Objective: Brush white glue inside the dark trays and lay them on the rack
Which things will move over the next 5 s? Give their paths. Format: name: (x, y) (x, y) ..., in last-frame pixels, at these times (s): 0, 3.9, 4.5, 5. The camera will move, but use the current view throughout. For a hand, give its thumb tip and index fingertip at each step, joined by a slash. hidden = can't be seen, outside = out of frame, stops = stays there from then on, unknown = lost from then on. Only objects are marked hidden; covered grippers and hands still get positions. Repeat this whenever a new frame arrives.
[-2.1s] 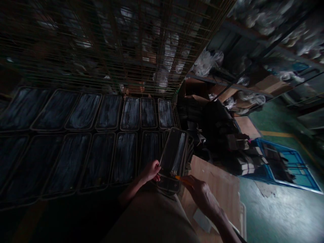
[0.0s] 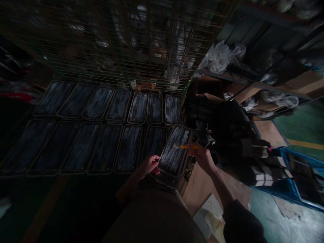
orange-handled glue brush: (185, 147) (190, 147) (188, 146) (179, 160)
dark rectangular tray: (175, 151) (25, 144) stops
left hand: (161, 163)/(160, 161) (141, 162)/(140, 161) (161, 160)/(158, 160) (162, 159)/(159, 160)
right hand: (190, 147)/(185, 145) (190, 157)/(188, 149) (188, 149)/(185, 146) (185, 156)/(181, 158)

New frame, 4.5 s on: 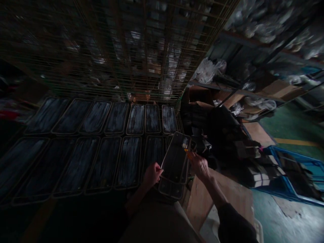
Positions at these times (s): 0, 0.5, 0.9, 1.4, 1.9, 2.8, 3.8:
orange-handled glue brush: (189, 153) (182, 168) (186, 139) (175, 167) (180, 142) (188, 175) (188, 141)
right hand: (189, 156)/(186, 153) (187, 163)/(183, 165) (187, 141)/(184, 140) (180, 162)/(176, 164) (180, 143)/(178, 142) (195, 174)/(191, 174) (188, 145)/(185, 143)

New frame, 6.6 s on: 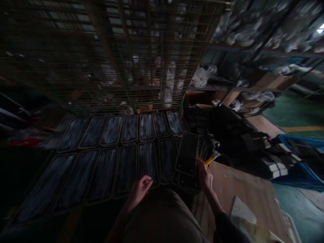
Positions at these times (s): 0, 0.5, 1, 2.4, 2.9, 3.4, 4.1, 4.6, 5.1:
orange-handled glue brush: (209, 161) (262, 234) (260, 235) hidden outside (249, 190) (204, 145) (201, 176) (199, 138)
dark rectangular tray: (188, 153) (189, 154) (197, 157) (196, 158) (195, 158) (195, 159) (192, 159) stops
left hand: (154, 179)/(151, 180) (184, 168)/(178, 167) (195, 173)/(186, 170) (196, 175)/(186, 173) (194, 175)/(184, 173) (194, 173)/(187, 172) (186, 173)/(181, 173) stops
right hand: (199, 167)/(196, 160) (262, 233)/(256, 228) (262, 234)/(255, 231) unknown

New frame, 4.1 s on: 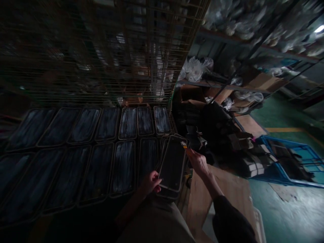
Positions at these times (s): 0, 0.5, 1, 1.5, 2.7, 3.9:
orange-handled glue brush: (187, 149) (177, 186) (182, 142) (171, 171) (180, 182) (187, 198)
right hand: (187, 153)/(184, 150) (176, 188)/(171, 186) (182, 142)/(180, 140) (172, 174)/(168, 172) (183, 188)/(177, 185) (192, 203)/(186, 200)

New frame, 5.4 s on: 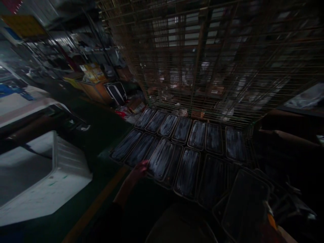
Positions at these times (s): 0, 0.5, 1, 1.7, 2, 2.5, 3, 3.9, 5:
orange-handled glue brush: hidden hidden outside (285, 206) (276, 230) outside (267, 239) (264, 195) outside
dark rectangular tray: (247, 205) (247, 205) (247, 205) (250, 212) (252, 212) (253, 210) (252, 211) (252, 212) (255, 214)
left hand: (150, 167)/(151, 162) (147, 167)/(144, 167) unknown

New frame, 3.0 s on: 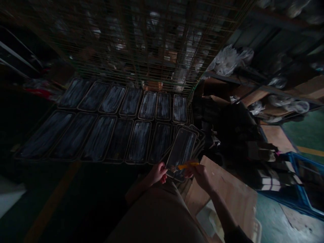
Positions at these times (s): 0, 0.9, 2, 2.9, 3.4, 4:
orange-handled glue brush: (184, 167) (189, 140) (189, 171) (191, 182) (194, 165) (194, 170)
right hand: (189, 163)/(185, 163) (188, 141)/(185, 139) (192, 176)/(184, 172) (197, 182)/(191, 181) (200, 165)/(195, 163) (199, 171)/(194, 168)

